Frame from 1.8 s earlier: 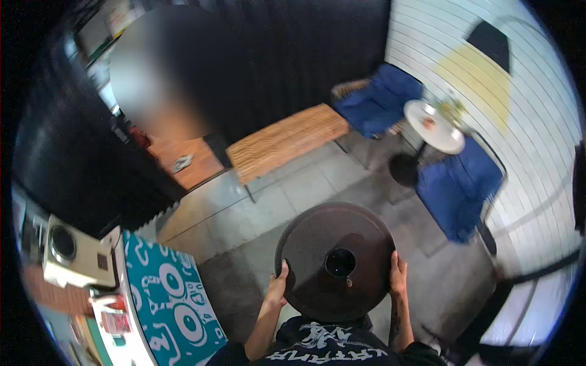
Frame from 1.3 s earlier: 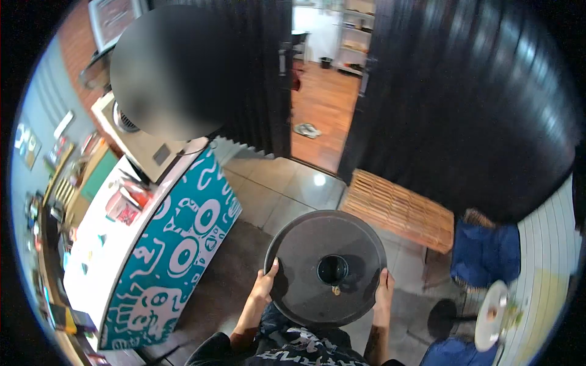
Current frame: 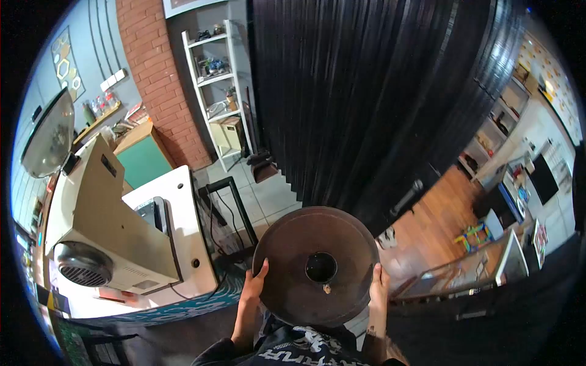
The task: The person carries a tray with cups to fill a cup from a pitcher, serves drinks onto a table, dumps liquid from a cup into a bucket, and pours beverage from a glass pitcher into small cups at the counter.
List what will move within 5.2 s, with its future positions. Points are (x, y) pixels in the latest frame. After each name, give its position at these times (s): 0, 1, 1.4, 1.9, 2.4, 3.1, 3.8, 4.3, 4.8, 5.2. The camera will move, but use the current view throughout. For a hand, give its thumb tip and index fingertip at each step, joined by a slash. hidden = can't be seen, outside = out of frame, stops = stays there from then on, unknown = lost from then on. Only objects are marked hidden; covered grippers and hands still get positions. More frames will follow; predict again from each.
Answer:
round dark serving tray: (317, 266) (266, 148) (240, 123) (202, 125) (159, 125) (131, 136) (131, 140) (132, 143) (132, 142) (129, 139)
black cup with wooden handle: (320, 267) (265, 135) (239, 111) (199, 113) (156, 115) (127, 128) (128, 134) (129, 138) (126, 134) (126, 133)
left hand: (264, 261)/(263, 264) (234, 146)/(237, 154) (215, 124)/(218, 130) (182, 128)/(187, 133) (142, 131)/(147, 136) (118, 143)/(122, 147) (118, 147)/(121, 154) stops
right hand: (379, 262)/(371, 271) (302, 130)/(306, 136) (267, 101)/(270, 107) (217, 102)/(218, 107) (171, 102)/(172, 107) (140, 117)/(141, 120) (142, 125)/(143, 126) (143, 129)/(144, 129) (133, 128)/(134, 126) (129, 136)/(131, 137)

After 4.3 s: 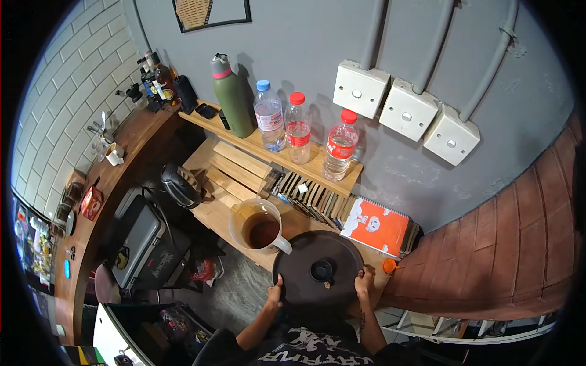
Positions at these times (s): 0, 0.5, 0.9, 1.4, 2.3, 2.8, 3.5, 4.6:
black cup with wooden handle: (321, 270) (323, 269) (323, 268) (315, 276) outside outside outside hidden
left hand: (280, 275)/(281, 282) (283, 273)/(277, 281) (280, 286)/(276, 289) (278, 317)/(277, 317) outside outside outside unknown
right hand: (361, 272)/(361, 267) (347, 278)/(350, 270) (326, 286)/(326, 282) (318, 286)/(315, 291) outside outside outside outside

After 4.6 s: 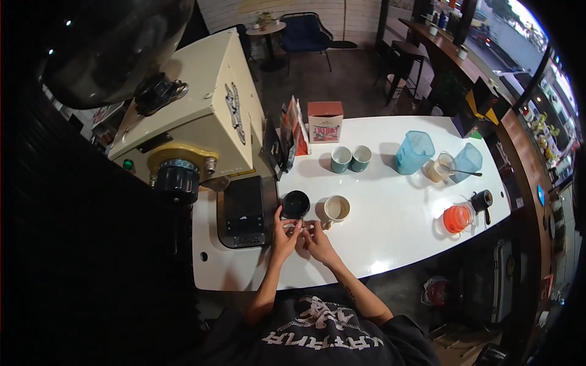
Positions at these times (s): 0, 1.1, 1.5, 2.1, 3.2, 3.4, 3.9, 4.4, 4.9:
cream cup with wooden handle: (336, 209) (336, 209) (334, 212) (345, 209) (467, 353) outside outside outside outside
left hand: (302, 224)/(281, 206) (321, 235)/(318, 233) (335, 233)/(331, 232) (346, 221)/(349, 232) (470, 351)/(462, 354) (473, 365)/outside outside outside outside
right hand: (305, 230)/(307, 224) (333, 244)/(334, 234) (369, 252)/(365, 248) (404, 266)/(399, 264) outside outside outside outside outside

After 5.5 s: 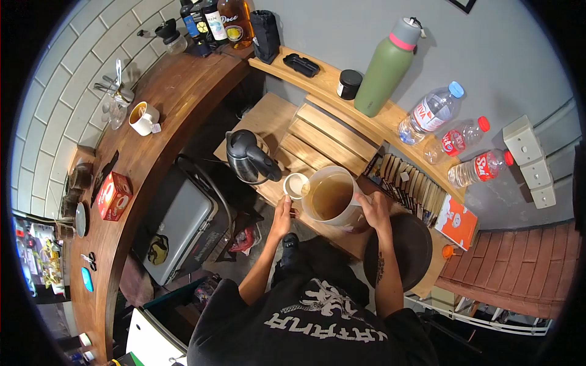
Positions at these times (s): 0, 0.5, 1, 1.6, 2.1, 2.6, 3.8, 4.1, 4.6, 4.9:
cream cup with wooden handle: (296, 186) (292, 188) (289, 188) (287, 189) (286, 191) (286, 192) (309, 189) (314, 187) (324, 196) (336, 215)
translucent plastic pitcher: (333, 198) (326, 196) (321, 196) (317, 197) (315, 198) (315, 198) (353, 208) (367, 217) (361, 227) (360, 225)
left hand: (287, 197)/(294, 199) (284, 200)/(293, 202) (281, 200)/(291, 202) (279, 201)/(288, 202) (277, 202)/(287, 206) (276, 202)/(288, 208) (295, 198)/(304, 209) (297, 195)/(306, 204) (305, 198)/(312, 213) (315, 216)/(318, 231)
right hand: (355, 195)/(364, 206) (346, 193)/(359, 203) (337, 195)/(353, 205) (329, 197)/(346, 206) (327, 198)/(344, 207) (326, 198)/(343, 208) (380, 225)/(380, 238) (389, 238)/(382, 251) (364, 258)/(359, 259) (368, 259)/(363, 258)

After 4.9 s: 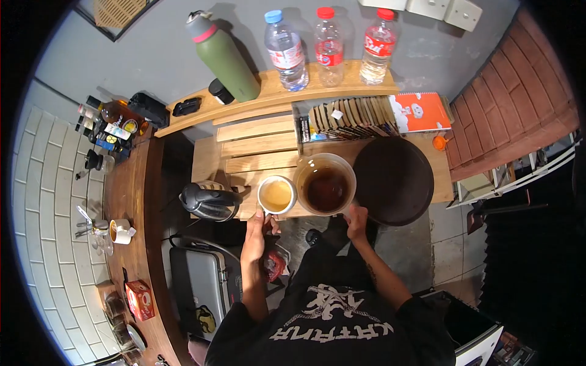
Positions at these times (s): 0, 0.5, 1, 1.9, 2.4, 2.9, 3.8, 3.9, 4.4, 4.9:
round dark serving tray: (393, 181) (393, 181) (384, 182) (396, 188) (442, 228) (493, 269) (523, 301) (521, 305) (512, 335) (493, 365)
cream cup with wooden handle: (277, 195) (386, 194) (402, 174) (405, 182) (458, 228) (507, 272) (533, 304) (530, 309) (520, 340) outside
left hand: (257, 209)/(275, 218) (370, 208)/(377, 221) (396, 182)/(399, 188) (395, 187)/(392, 189) (446, 194)/(444, 185) (516, 249)/(519, 238) (543, 288)/(546, 287) (541, 295)/(543, 294) (528, 333)/(529, 334) outside
right hand: (354, 207)/(352, 209) (407, 198)/(406, 199) (419, 209)/(416, 214) (433, 210)/(425, 216) (469, 257)/(461, 264) (500, 303)/(492, 305) (517, 329)/(514, 327) (513, 332)/(509, 331) (504, 355)/(502, 352) outside

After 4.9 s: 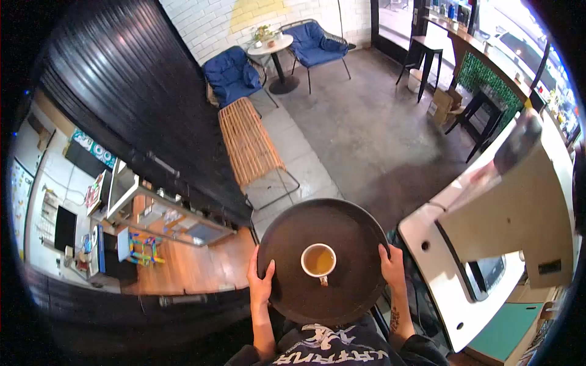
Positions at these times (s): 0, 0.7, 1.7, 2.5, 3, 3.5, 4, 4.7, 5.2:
round dark serving tray: (323, 262) (301, 123) (279, 46) (267, 35) (267, 33) (256, 44) stops
cream cup with wooden handle: (319, 260) (299, 121) (279, 45) (265, 35) (264, 34) (254, 45) stops
white mug with dark drink: (258, 44) (258, 44) (258, 44) (258, 44) (258, 44) (258, 44) (257, 45) (274, 40) (265, 42)
left hand: (274, 262)/(260, 247) (266, 117)/(258, 112) (257, 49)/(258, 53) (252, 43)/(252, 49) (254, 40)/(257, 44) (244, 46)/(246, 50) stops
right hand: (382, 246)/(382, 251) (347, 119)/(351, 128) (303, 37)/(304, 41) (281, 24)/(280, 27) (283, 24)/(281, 28) (270, 34)/(271, 36) (257, 47)/(257, 42) (273, 41)/(275, 38) (265, 44)/(266, 40)

